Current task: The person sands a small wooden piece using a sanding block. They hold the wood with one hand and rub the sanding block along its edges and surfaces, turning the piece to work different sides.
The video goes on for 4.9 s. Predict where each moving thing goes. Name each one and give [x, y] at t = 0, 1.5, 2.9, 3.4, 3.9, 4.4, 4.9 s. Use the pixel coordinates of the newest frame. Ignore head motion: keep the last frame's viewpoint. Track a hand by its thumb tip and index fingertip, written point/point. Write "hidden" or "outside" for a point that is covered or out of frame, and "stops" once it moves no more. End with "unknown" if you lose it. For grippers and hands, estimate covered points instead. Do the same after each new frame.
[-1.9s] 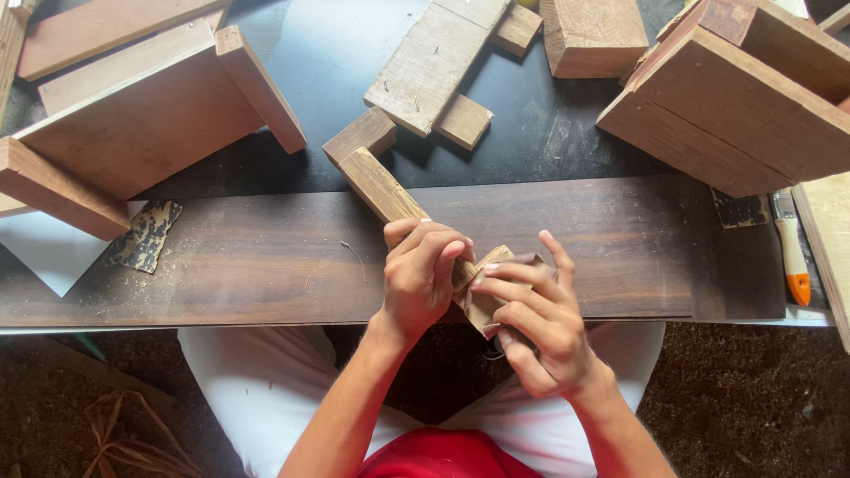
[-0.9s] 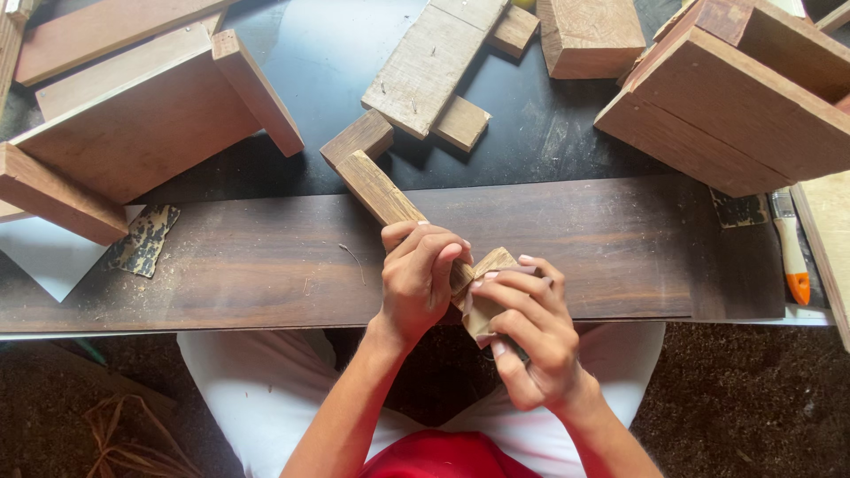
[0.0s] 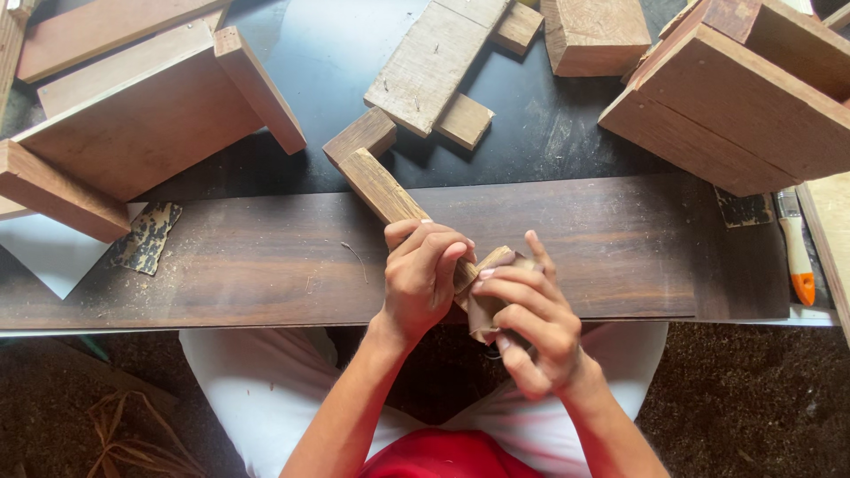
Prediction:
folded brown sandpaper: [493, 300] [517, 276] [486, 318] [491, 312] [503, 288] [499, 292] [511, 291]
left hand: [460, 240]/[465, 248] [461, 238]/[464, 251] [463, 243]/[465, 253] [466, 247]/[464, 253] [465, 249]/[465, 254] [465, 250]/[464, 252] [470, 264]/[467, 251]
right hand: [505, 337]/[507, 331] [513, 313]/[512, 309] [488, 352]/[488, 342] [496, 343]/[497, 337] [503, 332]/[500, 323] [501, 333]/[497, 326] [509, 329]/[507, 329]

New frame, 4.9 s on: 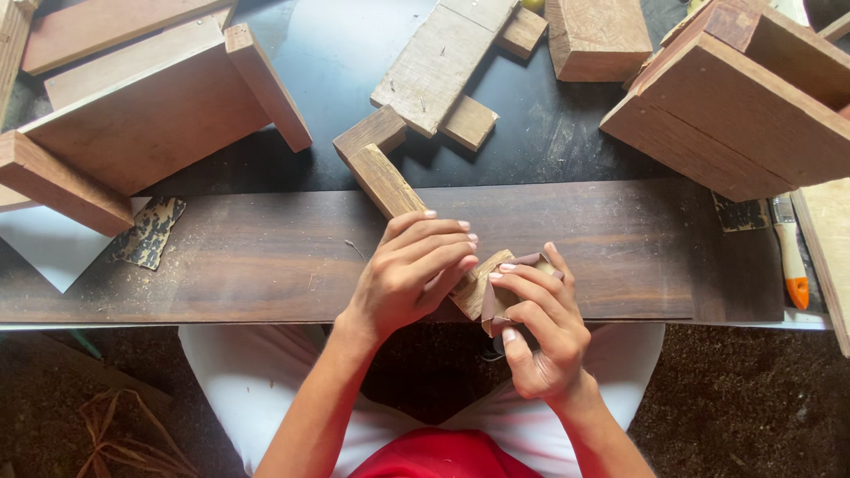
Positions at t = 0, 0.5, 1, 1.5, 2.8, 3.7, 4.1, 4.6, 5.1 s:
folded brown sandpaper: [511, 289] [515, 286] [512, 284] [477, 319] [495, 299] [482, 317] [494, 300] [496, 298] [485, 313]
left hand: [471, 262]/[469, 249] [457, 261]/[464, 259] [458, 263]/[463, 260] [458, 264]/[464, 258] [448, 270]/[466, 258] stops
right hand: [509, 326]/[507, 326] [512, 318]/[508, 313] [509, 322]/[501, 315] [479, 353]/[475, 343] [494, 334]/[492, 325] [482, 352]/[478, 342] [496, 338]/[494, 329] [496, 335]/[493, 328] [487, 348]/[485, 339]

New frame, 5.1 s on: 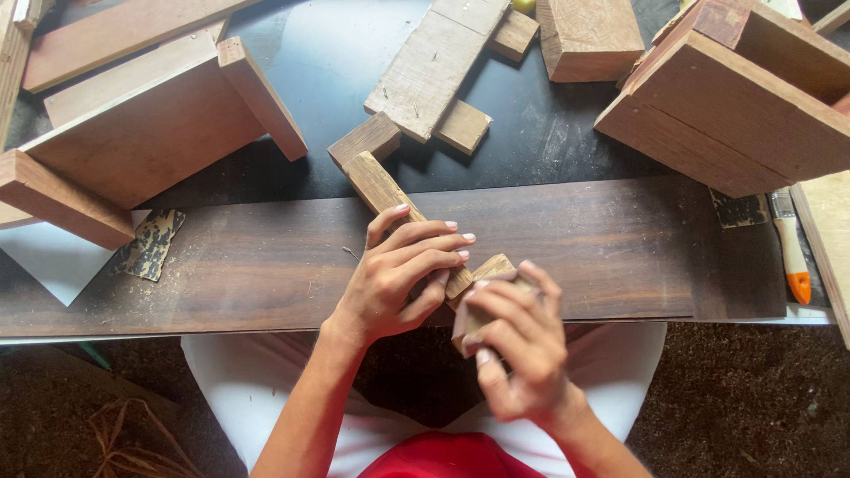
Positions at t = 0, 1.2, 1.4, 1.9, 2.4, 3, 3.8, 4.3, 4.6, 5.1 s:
folded brown sandpaper: [482, 316] [516, 285] [480, 324] [484, 318] [496, 305] [512, 290] [493, 304] [499, 298] [476, 322] [484, 315]
right hand: [484, 351]/[483, 342] [510, 318]/[507, 310] [482, 351]/[482, 346] [487, 348]/[484, 342] [500, 336]/[496, 332] [508, 322]/[507, 317] [495, 337]/[492, 331] [498, 332]/[494, 325] [478, 350]/[480, 346] [488, 342]/[484, 341]

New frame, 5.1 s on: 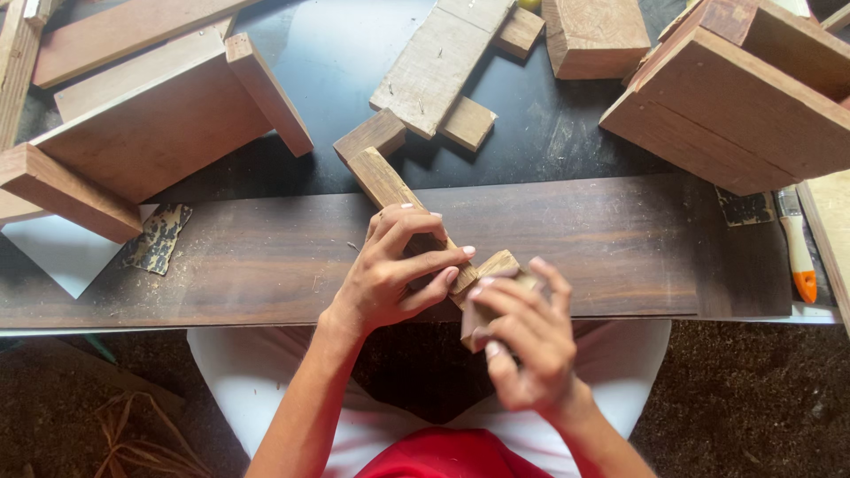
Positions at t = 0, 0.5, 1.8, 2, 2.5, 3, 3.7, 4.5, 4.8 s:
folded brown sandpaper: [489, 312] [507, 292] [493, 306] [481, 315] [481, 312] [481, 315] [515, 280] [516, 281] [496, 298]
right hand: [493, 339]/[489, 338] [507, 323]/[502, 321] [495, 334]/[490, 332] [485, 344]/[479, 339] [484, 339]/[482, 332] [485, 344]/[481, 340] [515, 311]/[507, 304] [515, 312]/[506, 308] [498, 328]/[491, 325]

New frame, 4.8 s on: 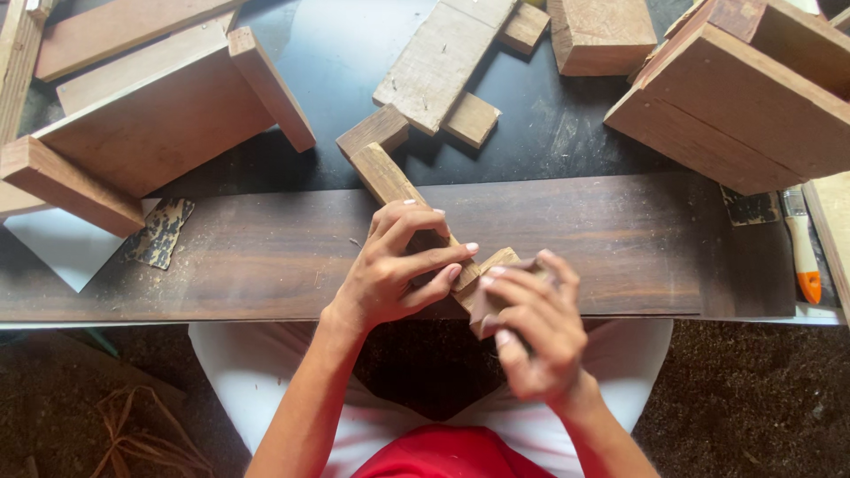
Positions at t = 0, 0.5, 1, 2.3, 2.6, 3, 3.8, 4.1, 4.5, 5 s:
small wooden piece with two end blocks: [421, 219] [421, 217] [424, 221] [448, 221] [457, 238] [462, 233] [480, 238] [486, 242] stops
folded brown sandpaper: [499, 297] [518, 280] [518, 276] [557, 261] [569, 251] [581, 251] [558, 226] [516, 228] [535, 224] [446, 254]
left hand: [454, 269]/[469, 249] [463, 303]/[472, 247] [457, 299]/[479, 235] [461, 289]/[385, 156] [439, 282]/[339, 148] [426, 265]/[361, 208] [426, 308]/[407, 238] [436, 313]/[414, 241] stops
right hand: [500, 328]/[494, 325] [527, 306]/[519, 301] [535, 303]/[517, 296] [578, 277]/[567, 270] [586, 270]/[574, 263] [593, 273]/[590, 252] [553, 255]/[552, 244] [503, 256]/[499, 242] [523, 246]/[519, 233] [451, 285]/[441, 273]

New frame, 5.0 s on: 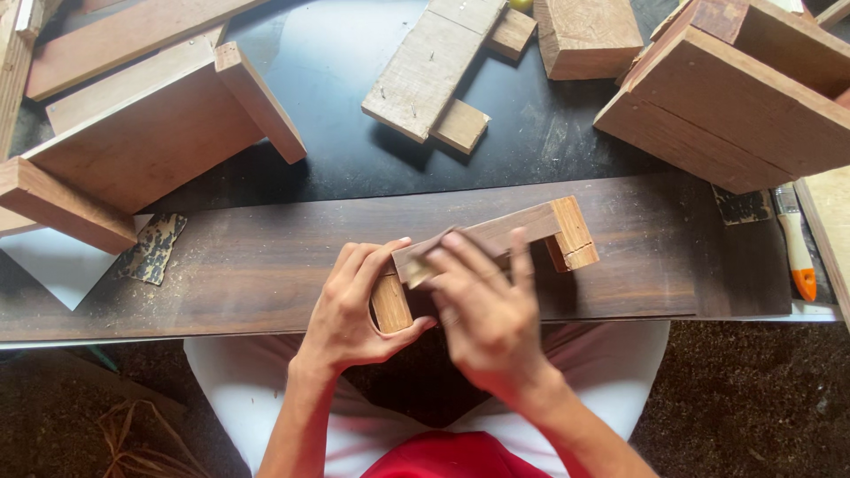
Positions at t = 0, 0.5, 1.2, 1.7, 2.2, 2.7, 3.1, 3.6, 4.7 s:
folded brown sandpaper: [436, 258] [419, 268] [449, 254] [485, 222] [554, 215] [466, 244] [444, 247] [519, 219] [480, 240]
right hand: [442, 289]/[431, 277] [419, 296]/[411, 283] [443, 283]/[440, 270] [480, 247]/[477, 230] [540, 230]/[537, 218] [470, 274]/[463, 260] [445, 280]/[439, 265] [508, 240]/[506, 223] [481, 265]/[476, 249]

